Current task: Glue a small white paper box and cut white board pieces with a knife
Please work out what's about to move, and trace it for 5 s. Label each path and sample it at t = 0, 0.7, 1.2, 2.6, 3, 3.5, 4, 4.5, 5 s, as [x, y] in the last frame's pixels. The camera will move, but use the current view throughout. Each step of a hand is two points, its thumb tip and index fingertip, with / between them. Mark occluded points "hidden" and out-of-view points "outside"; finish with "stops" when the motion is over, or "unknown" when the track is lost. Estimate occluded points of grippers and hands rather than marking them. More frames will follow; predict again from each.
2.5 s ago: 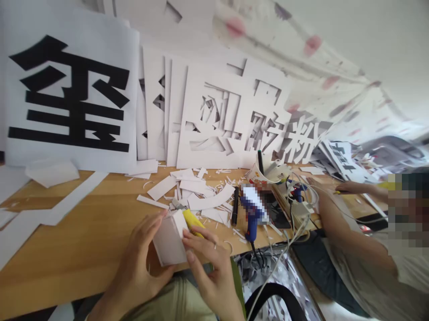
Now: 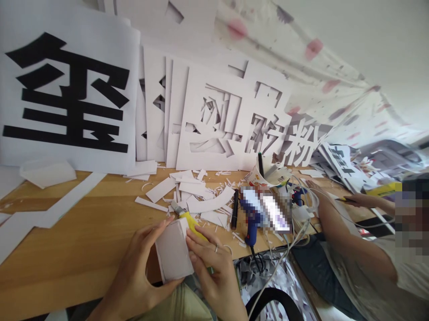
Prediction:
small white paper box: [174, 251] [170, 252] [173, 264] [171, 257] [168, 250] stops
left hand: [174, 263]/[165, 223] [171, 262]/[160, 224] [168, 293]/[150, 221] [174, 278]/[158, 224] [173, 265]/[156, 220] [177, 270]/[158, 216] stops
right hand: [191, 254]/[183, 237] [192, 253]/[182, 235] [195, 254]/[186, 239] [190, 268]/[171, 243] [187, 268]/[172, 229] [194, 257]/[173, 235] [194, 255]/[171, 236] [198, 248]/[174, 233] [191, 246]/[168, 225]

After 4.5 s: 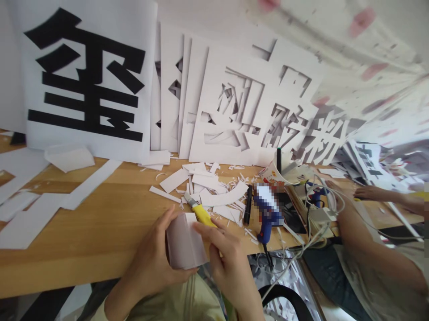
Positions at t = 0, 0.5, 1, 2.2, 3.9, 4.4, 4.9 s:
right hand: [213, 243]/[189, 226] [205, 240]/[182, 217] [205, 239]/[182, 218] [202, 245]/[179, 226] [193, 232]/[177, 214] [193, 230]/[173, 219] [201, 240]/[178, 219]

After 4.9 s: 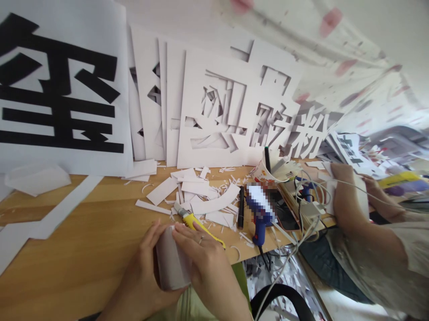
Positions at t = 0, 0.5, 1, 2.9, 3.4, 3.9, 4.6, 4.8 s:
small white paper box: [172, 258] [176, 257] [176, 255] hidden [138, 275] [150, 275] [162, 282] [155, 255]
blue hot glue gun: [260, 218] [260, 218] [260, 218] [260, 218] [260, 218] [260, 218] [266, 219] [285, 242]
right hand: [193, 254]/[166, 236] [202, 249]/[180, 231] [203, 253]/[178, 231] [203, 297]/[211, 246] [198, 271]/[208, 235] [270, 252]/[282, 261] [255, 214]/[258, 220] [262, 233]/[263, 231]

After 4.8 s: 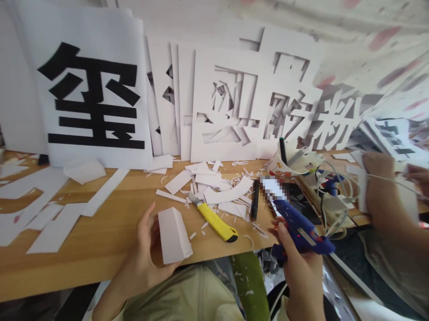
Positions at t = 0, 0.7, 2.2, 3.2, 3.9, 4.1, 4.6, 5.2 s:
small white paper box: [174, 235] [169, 244] [159, 245] stops
blue hot glue gun: [301, 232] [218, 237] [195, 233] [152, 225] [151, 227] [149, 228] [147, 230] [146, 235]
left hand: [180, 254]/[149, 204] [167, 262]/[165, 228] [134, 238]/[137, 254] [144, 228]/[144, 246] stops
right hand: [275, 222]/[277, 222] [216, 238]/[210, 250] [188, 239]/[194, 231] [151, 235]/[172, 243] [151, 236]/[169, 245] [150, 235]/[169, 245] [149, 237]/[170, 247] [150, 242]/[170, 252]

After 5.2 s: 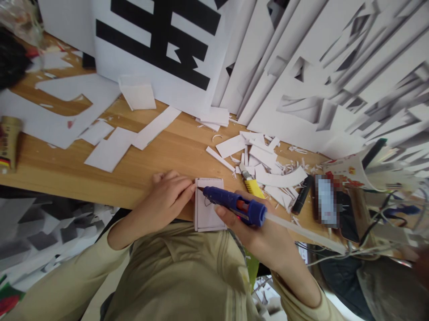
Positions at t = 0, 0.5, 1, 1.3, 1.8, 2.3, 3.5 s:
blue hot glue gun: [235, 204] [235, 205] [235, 209] [235, 215] [236, 223] [235, 231] [245, 273]
right hand: [216, 205]/[235, 223] [215, 206]/[229, 224] [215, 209]/[232, 224] [216, 214]/[235, 231] [216, 221]/[236, 236] [215, 230]/[235, 244] [225, 270]/[247, 278]

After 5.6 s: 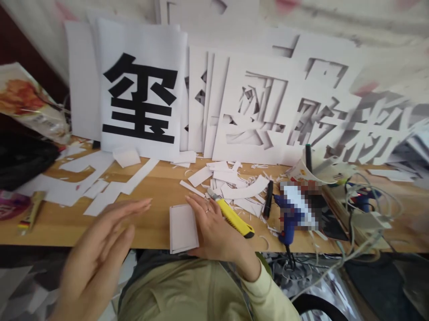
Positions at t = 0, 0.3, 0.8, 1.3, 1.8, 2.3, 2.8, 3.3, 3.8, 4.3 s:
small white paper box: [184, 228] [183, 228] [183, 228] [174, 229] [184, 228] [184, 232] [185, 230] [185, 231] [183, 233] [193, 235]
right hand: [190, 261]/[184, 199] [190, 250]/[189, 205] [191, 251]/[188, 208] [186, 252]/[174, 213] [187, 250]/[192, 205] [191, 253]/[189, 206] [199, 231]/[168, 205] [193, 211]/[169, 216] [189, 219]/[172, 217] [207, 225]/[190, 210]

